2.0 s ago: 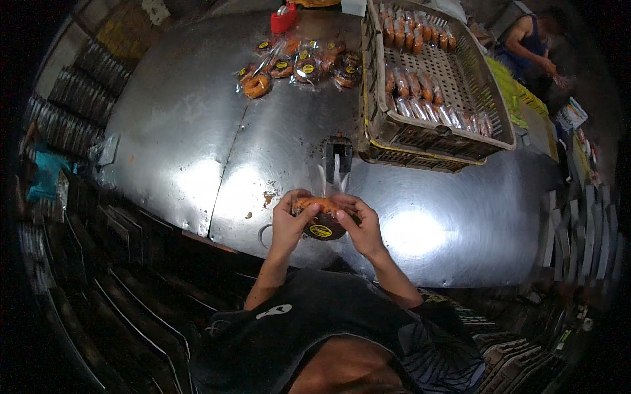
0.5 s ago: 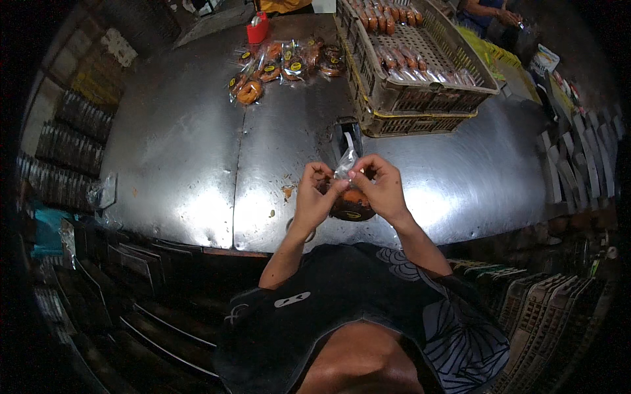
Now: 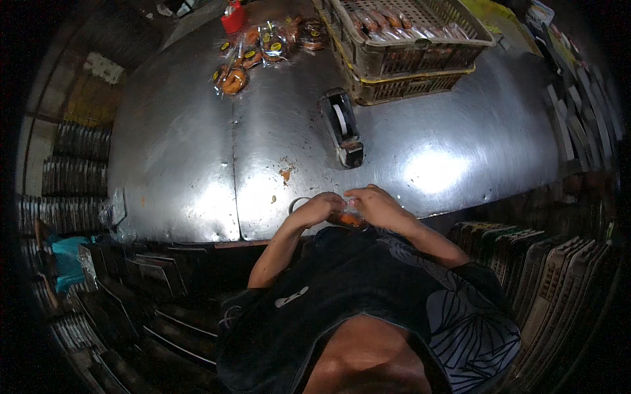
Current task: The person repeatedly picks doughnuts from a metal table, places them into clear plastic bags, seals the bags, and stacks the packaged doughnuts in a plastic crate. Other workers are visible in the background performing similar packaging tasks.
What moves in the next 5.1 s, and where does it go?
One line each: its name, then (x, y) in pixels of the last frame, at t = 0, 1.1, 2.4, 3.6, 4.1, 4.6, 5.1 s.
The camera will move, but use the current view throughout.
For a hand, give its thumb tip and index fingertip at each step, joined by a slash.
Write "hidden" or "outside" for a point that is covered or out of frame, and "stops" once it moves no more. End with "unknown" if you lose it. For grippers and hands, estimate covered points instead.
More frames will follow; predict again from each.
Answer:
bagged chocolate doughnut: (347, 217) (303, 152) (365, 118) stops
bagged chocolate doughnut: (275, 48) (275, 48) (272, 47) (343, 160) (344, 176) (353, 174) (344, 190)
left hand: (341, 205)/(342, 204) (280, 151)/(286, 151) (275, 62)/(270, 61) (345, 165)/(335, 149) (327, 160)/(330, 156) (338, 152)/(337, 145) (338, 176)/(336, 178)
right hand: (347, 211)/(349, 205) (362, 175)/(366, 175) (361, 126)/(371, 109) (366, 141)/(353, 138) (348, 155)/(348, 152) (356, 136)/(358, 128) (349, 186)/(349, 177)

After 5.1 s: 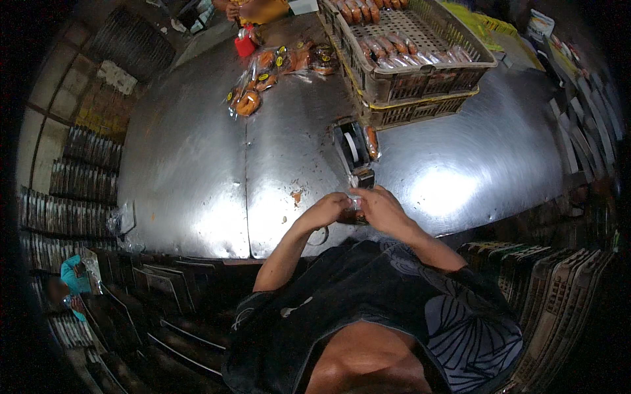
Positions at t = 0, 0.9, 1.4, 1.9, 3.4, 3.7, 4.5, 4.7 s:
bagged chocolate doughnut: (353, 212) (329, 193) (348, 202) (333, 158) (383, 139) stops
bagged chocolate doughnut: (247, 102) (247, 102) (247, 102) (247, 102) (349, 189) (360, 197) (369, 205) (366, 212)
left hand: (347, 199)/(345, 201) (301, 181)/(310, 186) (332, 206)/(327, 197) (319, 156)/(317, 151) (339, 182)/(325, 163) (363, 197)/(360, 187) (363, 189)/(355, 184) (357, 188)/(347, 178)
right hand: (358, 208)/(358, 200) (370, 193)/(377, 198) (341, 188)/(336, 176) (343, 160)/(346, 151) (360, 181)/(353, 173) (370, 178)/(358, 182) (370, 178)/(370, 175) (365, 188)/(360, 175)

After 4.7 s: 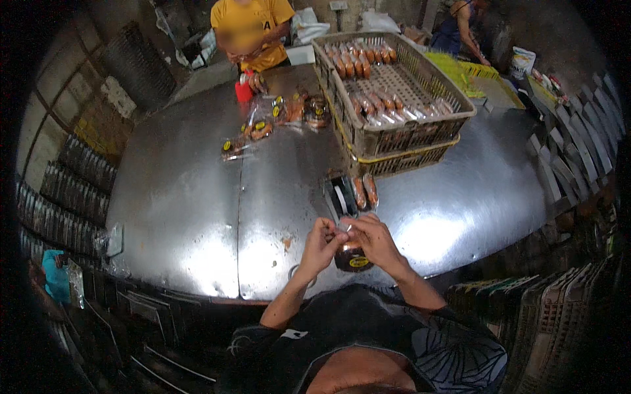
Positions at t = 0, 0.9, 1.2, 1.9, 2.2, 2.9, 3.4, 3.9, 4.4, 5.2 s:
bagged chocolate doughnut: (354, 256) (332, 249) (314, 241) (340, 244) (324, 205) (379, 188) (385, 186) (393, 198) stops
bagged chocolate doughnut: hidden (282, 112) (282, 112) (282, 112) (282, 112) (283, 117) (284, 138) (340, 211) (358, 250) (356, 257)
left hand: (346, 234)/(337, 225) (317, 230)/(320, 232) (286, 228)/(296, 230) (322, 242)/(322, 236) (300, 200)/(302, 197) (284, 118)/(286, 109) (289, 141)/(285, 135) (319, 206)/(309, 196) (351, 245)/(349, 239) (343, 235)/(337, 235)
right hand: (353, 234)/(348, 223) (341, 211)/(353, 211) (354, 234)/(359, 239) (330, 234)/(330, 225) (330, 217)/(339, 195) (371, 195)/(382, 192) (370, 196)/(388, 180) (338, 222)/(346, 193) (360, 228)/(350, 237) (354, 226)/(355, 226)

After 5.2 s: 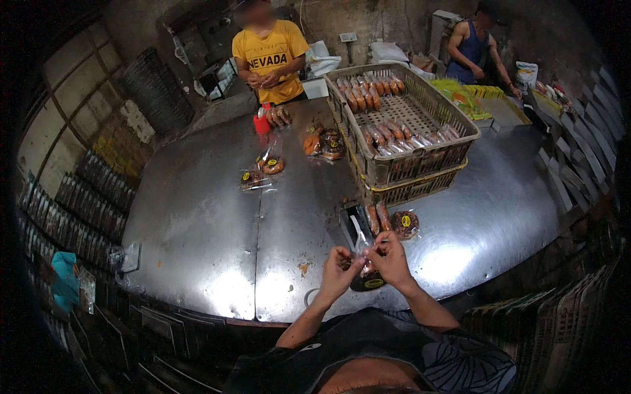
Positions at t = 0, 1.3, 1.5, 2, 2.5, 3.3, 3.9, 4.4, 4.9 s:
bagged chocolate doughnut: (404, 225) (404, 225) (404, 225) (404, 225) (404, 225) (404, 225) (405, 218) (391, 220) (393, 220)
bagged chocolate doughnut: (369, 275) (337, 272) (336, 269) (365, 263) (372, 254) (360, 234) (427, 220) (402, 218) (404, 219)
bagged chocolate doughnut: (312, 145) (312, 145) (312, 145) (312, 145) (312, 145) (312, 145) (312, 145) (312, 144) (302, 156)
left hand: (357, 258)/(352, 258) (316, 260)/(321, 263) (311, 259)/(319, 262) (345, 263)/(345, 254) (358, 254)/(354, 251) (334, 228)/(341, 234) (400, 236)/(403, 205) (320, 154)/(309, 161) (300, 152)/(298, 154)
right hand: (367, 249)/(369, 249) (364, 251)/(369, 254) (377, 273)/(382, 274) (355, 252)/(357, 249) (378, 242)/(371, 244) (369, 245)/(377, 226) (422, 228)/(431, 216) (386, 231)/(407, 213) (409, 228)/(423, 213)

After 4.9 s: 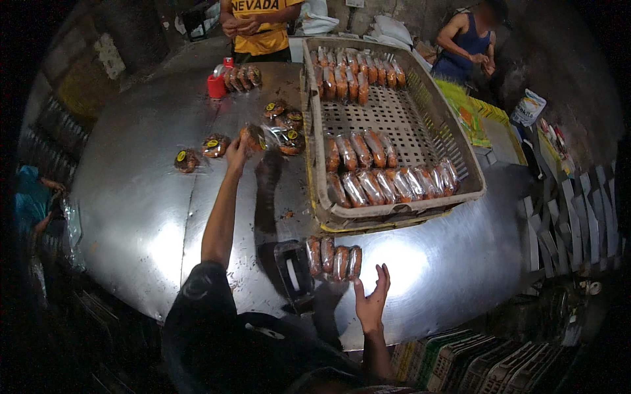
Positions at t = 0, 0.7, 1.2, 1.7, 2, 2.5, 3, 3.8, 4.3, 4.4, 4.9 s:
bagged chocolate doughnut: (314, 256) (314, 256) (314, 256) (314, 256) (314, 256) (314, 256) (314, 256) (314, 256) (314, 256) (314, 256) (326, 242)
bagged chocolate doughnut: (341, 263) (341, 263) (341, 263) (341, 263) (341, 263) (341, 263) (341, 263) (341, 263) (341, 263) (341, 263) (354, 255)
bagged chocolate doughnut: (355, 262) (355, 262) (355, 262) (355, 262) (355, 262) (355, 262) (355, 262) (355, 262) (355, 262) (355, 262) (366, 255)
bagged chocolate doughnut: (252, 139) (282, 336) (268, 352) (268, 349) (281, 351) (274, 342) (276, 321) (276, 342) (268, 304) (261, 293) (312, 241)
left hand: (248, 137)/(247, 137) (274, 331)/(264, 303) (274, 342)/(273, 334) (258, 321)/(266, 321) (272, 331)/(264, 325) (281, 322)/(281, 323) (262, 307)/(262, 303) (263, 344)/(260, 330) (238, 294)/(249, 292) (235, 290)/(242, 283) (337, 245)/(310, 229)
right hand: (358, 282)/(380, 266) (303, 326)/(297, 317) (280, 343)/(277, 336) (268, 334)/(268, 323) (277, 330)/(278, 329) (274, 355)/(285, 339) (298, 283)/(311, 286) (272, 334)/(271, 319) (263, 322)/(274, 292) (279, 311)/(298, 286) (348, 262)/(378, 249)

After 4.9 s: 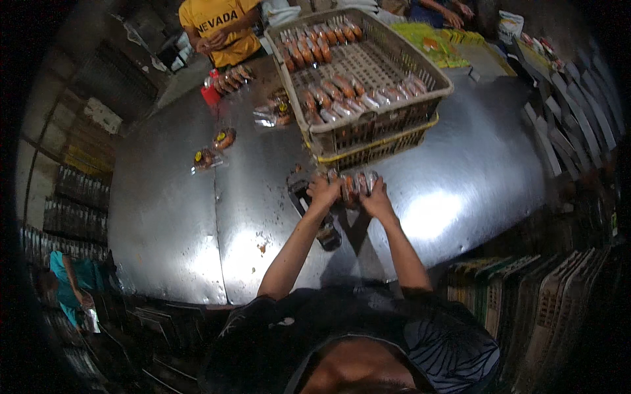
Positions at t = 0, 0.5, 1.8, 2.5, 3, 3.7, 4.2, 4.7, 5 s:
bagged chocolate doughnut: (335, 183) (348, 195) (363, 79) stops
bagged chocolate doughnut: (349, 188) (360, 198) (376, 80) (371, 78) stops
bagged chocolate doughnut: (362, 185) (374, 192) (389, 74) (384, 74) stops
bagged chocolate doughnut: (373, 182) (384, 188) (401, 71) stops
bagged chocolate doughnut: (321, 183) (336, 197) (355, 84) (348, 86) stops
bagged chocolate doughnut: (281, 113) (281, 113) (281, 113) (281, 113) (270, 114) (305, 254) (301, 258) (295, 262) (302, 264)
left hand: (343, 180)/(318, 175) (351, 187)/(329, 176) (356, 52)/(360, 65) (245, 120)/(240, 124) (266, 117)/(264, 122) (305, 240)/(295, 224) (320, 259)/(315, 249) (290, 234)/(300, 234) (305, 239)/(305, 237)
right hand: (357, 192)/(382, 174) (370, 198)/(390, 179) (400, 70)/(398, 65) (381, 102)/(386, 90) (386, 99)/(394, 93) (317, 240)/(316, 226) (323, 237)/(311, 239) (311, 234)/(306, 232) (315, 228)/(314, 226)

